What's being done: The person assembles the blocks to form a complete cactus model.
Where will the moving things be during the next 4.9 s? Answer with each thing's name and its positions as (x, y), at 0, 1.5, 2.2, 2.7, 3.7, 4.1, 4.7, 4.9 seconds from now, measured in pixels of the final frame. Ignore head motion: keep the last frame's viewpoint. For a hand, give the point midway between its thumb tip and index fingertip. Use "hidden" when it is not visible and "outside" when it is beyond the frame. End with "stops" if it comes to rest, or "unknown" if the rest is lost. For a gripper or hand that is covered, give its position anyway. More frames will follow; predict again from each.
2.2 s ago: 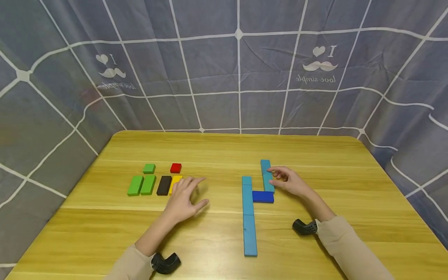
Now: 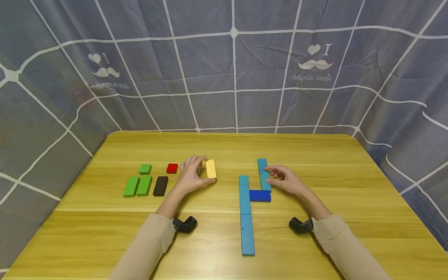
yellow rectangular block: (211, 170) (243, 163) stops
left hand: (209, 170) (241, 161) (241, 164) (241, 165) (220, 163) (197, 171) (165, 178) (160, 181)

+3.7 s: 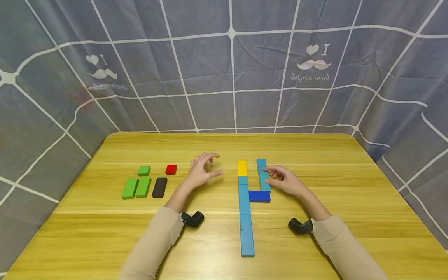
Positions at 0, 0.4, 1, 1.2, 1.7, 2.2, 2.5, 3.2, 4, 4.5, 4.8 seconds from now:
black rectangular block: (160, 187) (160, 187) (160, 187) (160, 187) (161, 185) (165, 182) (185, 169) (219, 156) (235, 151) (238, 151) (239, 152)
left hand: (219, 164) (196, 172) (164, 180) (159, 183) (156, 186) (162, 182) (181, 169) (216, 156) (233, 151) stops

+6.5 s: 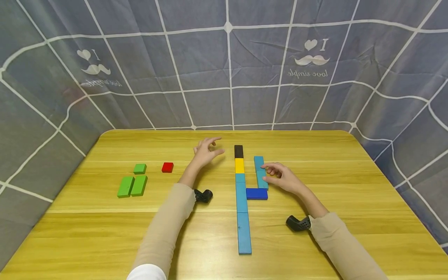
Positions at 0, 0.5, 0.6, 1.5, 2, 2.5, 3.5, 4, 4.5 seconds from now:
small red block: (167, 167) (167, 167) (167, 167) (167, 167) (169, 165) (189, 151) (223, 142) (228, 142) (232, 141)
left hand: (220, 144) (192, 153) (186, 156) (163, 167) (165, 166) (185, 152) (219, 144) (225, 143) (229, 142)

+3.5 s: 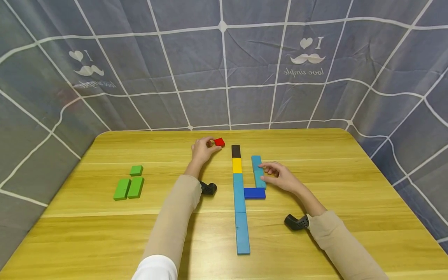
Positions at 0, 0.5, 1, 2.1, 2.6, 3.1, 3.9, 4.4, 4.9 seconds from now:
small red block: (220, 142) (225, 142) (229, 141) (234, 142) stops
left hand: (216, 144) (222, 143) (225, 142) (234, 144) (235, 145) (235, 145) (218, 141) (187, 155) (153, 171)

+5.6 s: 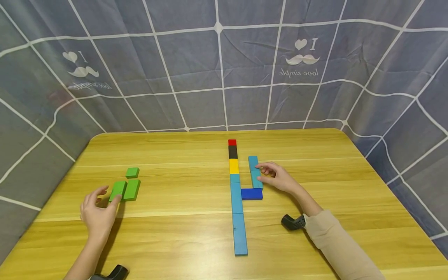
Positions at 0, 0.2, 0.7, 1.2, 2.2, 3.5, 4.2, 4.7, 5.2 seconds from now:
green rectangular block: (118, 191) (118, 191) (118, 191) (116, 191) (142, 177) (218, 174) stops
left hand: (110, 191) (110, 193) (110, 197) (109, 199) (135, 184) (211, 175) (213, 175) (213, 175) (187, 170)

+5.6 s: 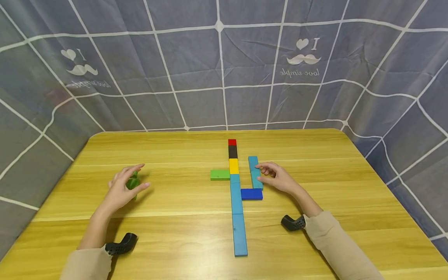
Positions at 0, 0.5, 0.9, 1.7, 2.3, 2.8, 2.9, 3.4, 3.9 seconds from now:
green rectangular block: (132, 184) (132, 184) (131, 188) (140, 185) (185, 166) (205, 159) (206, 158) (212, 159) (212, 159)
left hand: (144, 175) (126, 186) (125, 189) (134, 185) (180, 167) (200, 159) (202, 159) (208, 159) (207, 158)

